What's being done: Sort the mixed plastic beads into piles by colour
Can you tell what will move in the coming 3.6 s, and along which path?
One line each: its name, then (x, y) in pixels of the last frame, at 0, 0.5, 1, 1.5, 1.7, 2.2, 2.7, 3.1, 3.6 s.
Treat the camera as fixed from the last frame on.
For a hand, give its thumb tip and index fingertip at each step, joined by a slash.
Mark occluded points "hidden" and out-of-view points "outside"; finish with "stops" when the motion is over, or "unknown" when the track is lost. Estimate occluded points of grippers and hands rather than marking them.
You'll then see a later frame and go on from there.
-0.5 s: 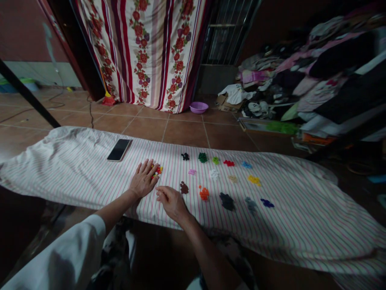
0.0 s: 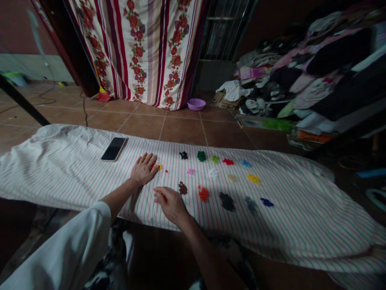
pile of mixed-colour beads: (154, 168) (152, 169) (149, 170) (146, 168) (149, 170) (146, 171) stops
left hand: (158, 168)/(157, 158) (151, 181)/(153, 168) (159, 189)/(166, 174) (162, 179)/(164, 168) (147, 181)/(151, 169) (127, 181)/(126, 172) stops
right hand: (158, 194)/(153, 192) (157, 194)/(152, 192) (159, 193)/(153, 193) (160, 195)/(154, 193) (160, 194)/(154, 192) (158, 195)/(155, 193) (160, 184)/(158, 176) (162, 173)/(160, 171) (162, 172)/(160, 173)

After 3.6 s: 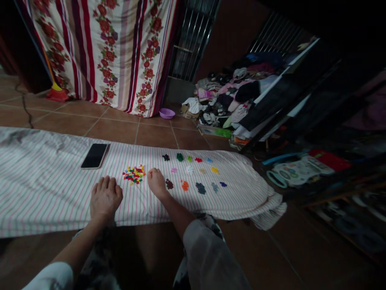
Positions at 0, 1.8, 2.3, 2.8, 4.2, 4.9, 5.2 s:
red bead: (150, 173) (201, 159) (200, 159) hidden hidden hidden hidden
right hand: (150, 173)/(148, 175) (203, 159)/(199, 157) (203, 161)/(198, 158) (199, 157)/(194, 154) (142, 176)/(139, 176) (141, 174)/(143, 173) (145, 173)/(147, 172)

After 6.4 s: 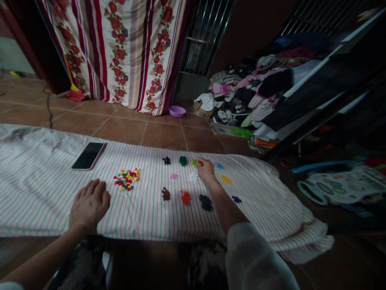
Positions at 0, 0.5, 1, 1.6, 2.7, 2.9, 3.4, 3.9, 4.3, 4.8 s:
dark green bead: hidden hidden hidden hidden (138, 182) (143, 182) (165, 171) (183, 161) stops
right hand: (200, 164)/(195, 161) (199, 164)/(195, 161) (191, 163)/(188, 160) (133, 186)/(126, 185) (140, 186)/(141, 187) (145, 182)/(147, 187) (167, 172)/(166, 173) (185, 163)/(183, 161) (184, 157)/(182, 156) (184, 157)/(182, 157)

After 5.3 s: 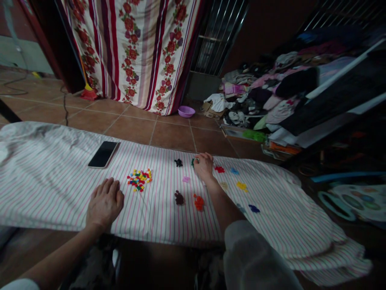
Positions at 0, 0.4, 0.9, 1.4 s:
right hand: (196, 160)/(193, 158) (159, 175)/(153, 173) (143, 189)/(138, 185) (144, 190)/(138, 189)

